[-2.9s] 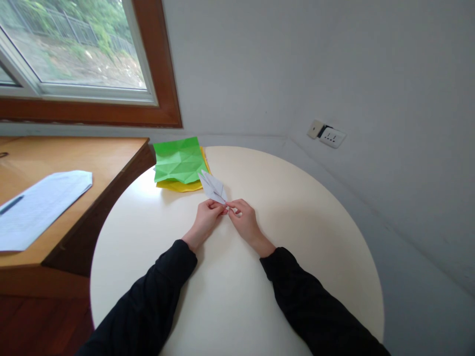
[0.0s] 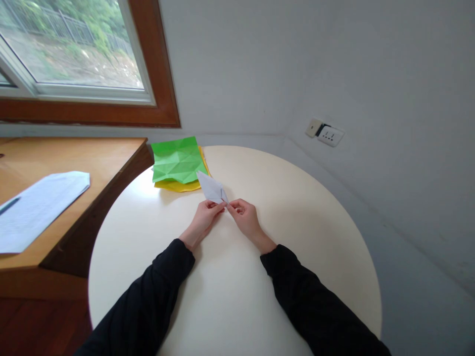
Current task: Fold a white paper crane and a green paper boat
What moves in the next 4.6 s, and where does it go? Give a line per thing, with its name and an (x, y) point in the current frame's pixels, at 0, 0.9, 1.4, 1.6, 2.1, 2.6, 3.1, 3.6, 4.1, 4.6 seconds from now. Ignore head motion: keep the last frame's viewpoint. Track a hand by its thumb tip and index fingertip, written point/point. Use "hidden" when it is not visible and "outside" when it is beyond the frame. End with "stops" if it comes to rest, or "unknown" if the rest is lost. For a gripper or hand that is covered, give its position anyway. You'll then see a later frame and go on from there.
white folded origami paper: (212, 189) (215, 187) (217, 188) (216, 188) (223, 191) (237, 201) (236, 205) (237, 207) (236, 207) (235, 211)
left hand: (227, 203)/(224, 207) (227, 202)/(224, 205) (227, 202)/(225, 205) (227, 202)/(224, 205) (231, 205)/(228, 209) (241, 216)/(233, 219) (238, 208)/(231, 219) (236, 210)/(232, 217) (233, 209)/(227, 219) (230, 208)/(229, 219)
right hand: (227, 205)/(227, 208) (226, 207)/(225, 212) (223, 209)/(223, 213) (222, 211)/(223, 216) (231, 202)/(236, 204) (234, 199)/(234, 201) (233, 199)/(233, 201) (245, 191)/(250, 199) (255, 185)/(268, 197) (243, 201)/(245, 206)

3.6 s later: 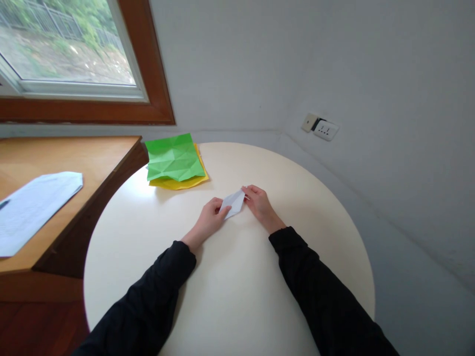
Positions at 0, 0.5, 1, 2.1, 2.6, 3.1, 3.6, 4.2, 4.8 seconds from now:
white folded origami paper: (233, 204) (232, 203) (232, 207) (232, 214) stops
left hand: (232, 207)/(228, 214) (229, 206)/(224, 215) (226, 205)/(225, 216) (225, 228)/(233, 222) (224, 235)/(233, 224) (224, 236)/(234, 227) (225, 236)/(236, 227) (226, 237)/(236, 226) (225, 236)/(236, 222)
right hand: (241, 187)/(246, 195) (251, 181)/(264, 193) (239, 197)/(241, 203) (240, 215)/(235, 216) (240, 223)/(238, 223) (238, 220)/(236, 220) (237, 216)/(236, 220) (236, 215)/(239, 219) (236, 213)/(240, 218)

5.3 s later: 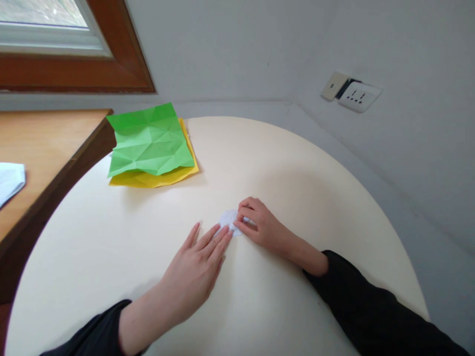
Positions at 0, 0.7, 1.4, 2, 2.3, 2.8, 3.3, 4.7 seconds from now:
white folded origami paper: (230, 222) (231, 222) (230, 220) (231, 220) (234, 220) (232, 220) (229, 225) (225, 234)
left hand: (221, 257)/(234, 236) (219, 257)/(232, 236) (230, 251)/(234, 226) (230, 251)/(233, 227) (230, 251)/(233, 228) (230, 253)/(232, 227) (224, 247)/(224, 224) (223, 253)/(230, 232)
right hand: (237, 221)/(240, 227) (238, 217)/(242, 225) (238, 218)/(241, 224) (240, 216)/(241, 218) (251, 211)/(243, 212) (241, 218)/(241, 218) (236, 226)/(236, 231) (229, 238)/(227, 244)

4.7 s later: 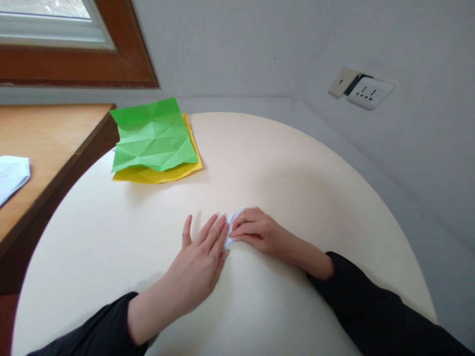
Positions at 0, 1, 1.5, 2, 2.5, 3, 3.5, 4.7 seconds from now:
left hand: (227, 251)/(233, 230) (224, 237)/(222, 247) (223, 236)/(222, 246) (225, 237)/(224, 244) (222, 241)/(235, 232) (227, 247)/(235, 231) (227, 248)/(234, 233) (216, 248)/(221, 237)
right hand: (233, 236)/(231, 241) (234, 226)/(234, 231) (234, 225)/(235, 232) (235, 224)/(235, 231) (234, 222)/(236, 230) (235, 221)/(236, 228) (240, 219)/(236, 222) (240, 237)/(220, 231)

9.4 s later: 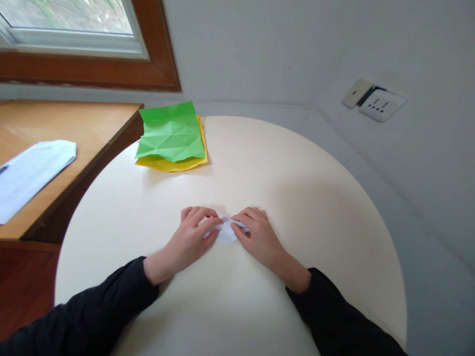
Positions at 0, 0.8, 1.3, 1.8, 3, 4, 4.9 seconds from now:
left hand: (217, 228)/(223, 226) (222, 241)/(229, 238) (222, 239)/(224, 242) (220, 235)/(221, 241) (217, 231)/(217, 239) (215, 232)/(214, 239) (217, 231)/(220, 234)
right hand: (233, 223)/(230, 224) (236, 239)/(227, 238) (229, 244)/(225, 237) (228, 233)/(228, 239) (230, 226)/(227, 232) (227, 228)/(230, 234) (226, 229)/(232, 230)

